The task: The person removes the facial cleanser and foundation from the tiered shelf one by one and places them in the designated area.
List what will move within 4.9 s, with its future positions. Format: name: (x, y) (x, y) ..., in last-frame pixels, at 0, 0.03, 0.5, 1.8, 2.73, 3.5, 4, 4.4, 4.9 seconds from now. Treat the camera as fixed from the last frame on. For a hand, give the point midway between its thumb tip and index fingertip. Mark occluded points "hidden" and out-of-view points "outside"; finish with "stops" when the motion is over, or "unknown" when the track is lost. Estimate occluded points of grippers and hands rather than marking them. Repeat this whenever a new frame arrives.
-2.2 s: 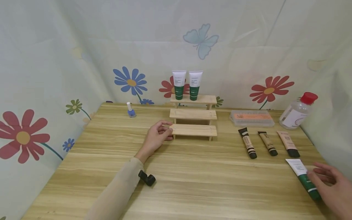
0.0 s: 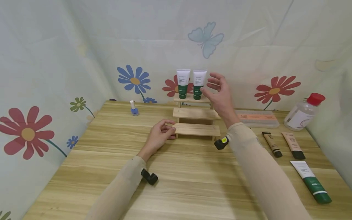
white and green facial cleanser tube: (199, 84) (199, 84) (199, 85) (219, 82) (266, 88) (292, 110) (291, 134) (291, 150) (288, 166)
right hand: (202, 82) (201, 82) (196, 83) (215, 81) (261, 87) (287, 108) (287, 130) (285, 146) (282, 158)

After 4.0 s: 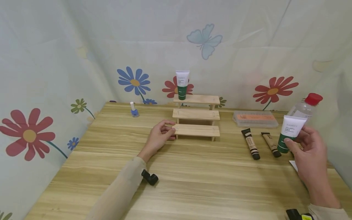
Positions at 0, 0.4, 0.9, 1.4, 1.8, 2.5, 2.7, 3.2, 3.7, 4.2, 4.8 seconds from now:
white and green facial cleanser tube: (289, 133) (289, 150) (287, 165) (282, 173) (279, 174) (282, 176) stops
right hand: (285, 130) (283, 146) (281, 158) (276, 163) (274, 165) (281, 164) (282, 164) (278, 151) (262, 114) (228, 89) (204, 80)

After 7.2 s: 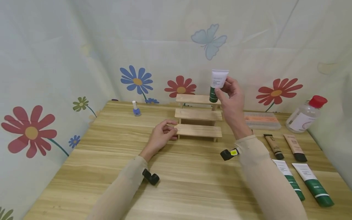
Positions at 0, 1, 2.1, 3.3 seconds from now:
white and green facial cleanser tube: (217, 86) (274, 100) (271, 158) (264, 182)
right hand: (214, 84) (269, 98) (266, 152) (257, 170)

